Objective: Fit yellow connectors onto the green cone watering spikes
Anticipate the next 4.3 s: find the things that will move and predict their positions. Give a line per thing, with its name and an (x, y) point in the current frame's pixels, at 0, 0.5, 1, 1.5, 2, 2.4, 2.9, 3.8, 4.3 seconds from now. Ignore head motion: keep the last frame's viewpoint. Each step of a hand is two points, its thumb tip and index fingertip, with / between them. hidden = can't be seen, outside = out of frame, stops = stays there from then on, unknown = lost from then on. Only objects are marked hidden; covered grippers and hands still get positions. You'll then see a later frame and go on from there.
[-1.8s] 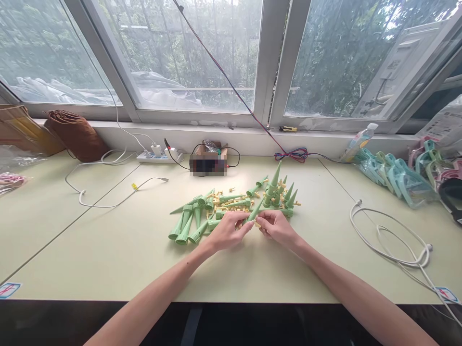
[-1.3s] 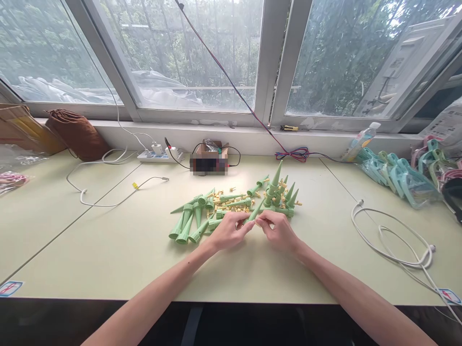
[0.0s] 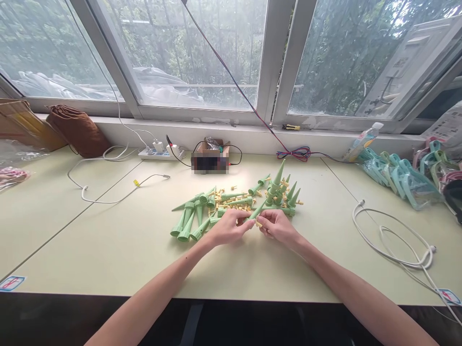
green cone watering spike: (257, 210) (257, 208) (249, 203) (241, 197) (244, 204) (248, 212) (248, 216) stops
yellow connector: (258, 224) (258, 219) (257, 211) (250, 204) (252, 210) (255, 217) stops
left hand: (256, 221)/(252, 230) (255, 218)/(254, 226) (253, 214)/(255, 211) (247, 205)/(243, 208) (248, 208)/(243, 214) (252, 217)/(245, 221) (248, 206)/(249, 205) (242, 200)/(246, 207) (242, 200)/(246, 207)
right hand: (255, 217)/(262, 227) (258, 214)/(261, 224) (266, 205)/(261, 215) (249, 226)/(242, 221) (249, 228)/(248, 233) (249, 230)/(257, 241) (247, 233)/(242, 232) (248, 239)/(243, 239) (246, 239)/(246, 241)

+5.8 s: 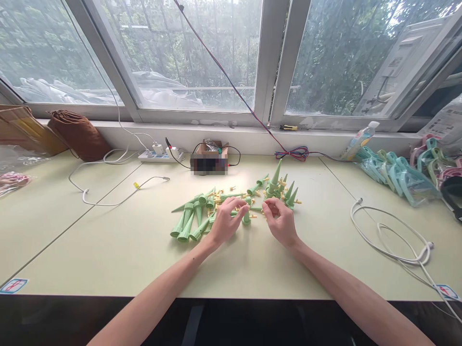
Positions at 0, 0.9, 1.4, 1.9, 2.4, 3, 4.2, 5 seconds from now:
green cone watering spike: (246, 217) (246, 215) (240, 203) (240, 203) (243, 205) (243, 206) stops
small yellow connector cap: (263, 209) (262, 208) (261, 207) (258, 209) (255, 213) stops
left hand: (248, 206)/(248, 208) (251, 213)/(249, 219) (246, 201)/(246, 206) (246, 202)/(249, 205) (248, 203)/(251, 205) (248, 205)/(250, 208) (248, 207)/(249, 212) (249, 207)/(252, 210)
right hand: (264, 205)/(264, 207) (263, 205)/(261, 204) (261, 207)/(261, 207) (258, 209)/(258, 210) (255, 214)/(253, 213) (253, 215)/(251, 214) (252, 216)/(251, 219) (253, 214)/(252, 223)

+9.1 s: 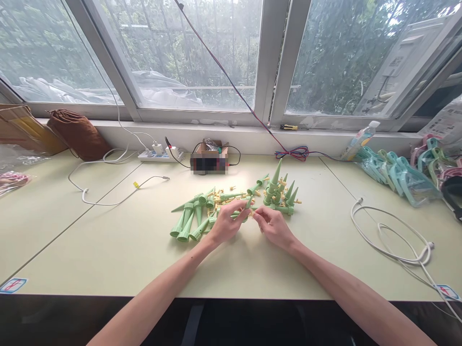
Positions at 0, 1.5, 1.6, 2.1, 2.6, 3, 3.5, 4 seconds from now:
green cone watering spike: (248, 206) (243, 205) (244, 204) (243, 199) (243, 176) (246, 183) stops
yellow connector: (251, 213) (251, 209) (251, 208) (248, 202) hidden hidden hidden hidden
left hand: (250, 209)/(255, 206) (246, 208)/(244, 209) (246, 208)/(243, 210) (246, 202)/(241, 206) (246, 177)/(244, 180) (248, 184)/(246, 188) (236, 195)/(237, 197) (236, 205)/(235, 210)
right hand: (254, 213)/(256, 221) (257, 206)/(256, 216) (254, 209)/(255, 220) (248, 217)/(252, 228) (248, 218)/(252, 229) (248, 219)/(252, 231) (248, 220)/(252, 232) (246, 227)/(252, 239)

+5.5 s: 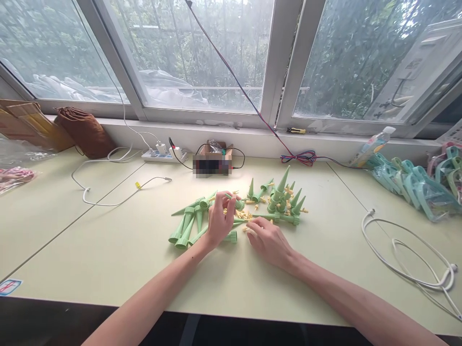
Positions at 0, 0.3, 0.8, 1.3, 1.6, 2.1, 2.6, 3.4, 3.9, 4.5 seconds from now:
green cone watering spike: (237, 203) (236, 205) (237, 209) (237, 213) (238, 214) (237, 214) (236, 212) (242, 215) stops
yellow connector: hidden hidden hidden hidden hidden (246, 201) (243, 202) (254, 218) stops
left hand: (235, 200)/(233, 200) (237, 200)/(235, 201) (239, 203)/(238, 202) (239, 203)/(239, 202) (237, 202)/(238, 200) (237, 204)/(239, 200) (234, 199)/(235, 197) (241, 204)/(241, 204) stops
right hand: (251, 232)/(247, 231) (250, 236)/(244, 236) (259, 221)/(254, 210) (253, 221)/(250, 204) (260, 211)/(250, 205) (254, 204)/(250, 207) (254, 203)/(245, 204) (260, 223)/(254, 217) stops

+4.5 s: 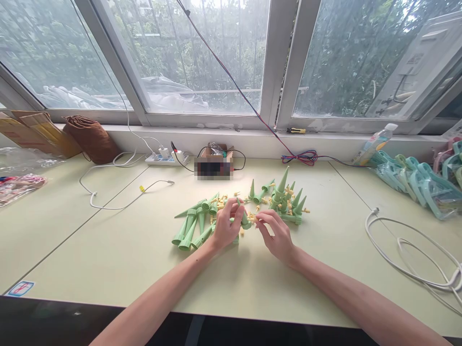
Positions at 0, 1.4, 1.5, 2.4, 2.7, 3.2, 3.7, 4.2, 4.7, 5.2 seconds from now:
green cone watering spike: (245, 218) (244, 217) (245, 218) (246, 217) (249, 211) (251, 207) (250, 210) (250, 216) (250, 216) (252, 223)
yellow connector: (253, 219) (252, 218) (253, 218) (254, 219) (257, 216) (260, 214) stops
left hand: (244, 208)/(244, 206) (246, 210)/(246, 206) (246, 210)/(246, 206) (248, 215)/(251, 209) (251, 215)/(254, 206) (253, 215)/(254, 217) (252, 214)/(256, 213) (252, 215)/(259, 209) (248, 208)/(253, 204) (252, 214)/(253, 204)
right hand: (260, 222)/(255, 220) (258, 223)/(251, 216) (259, 222)/(252, 217) (260, 222)/(255, 222) (264, 218)/(258, 218) (262, 217)/(261, 211) (263, 215)/(260, 218) (260, 217)/(260, 223) stops

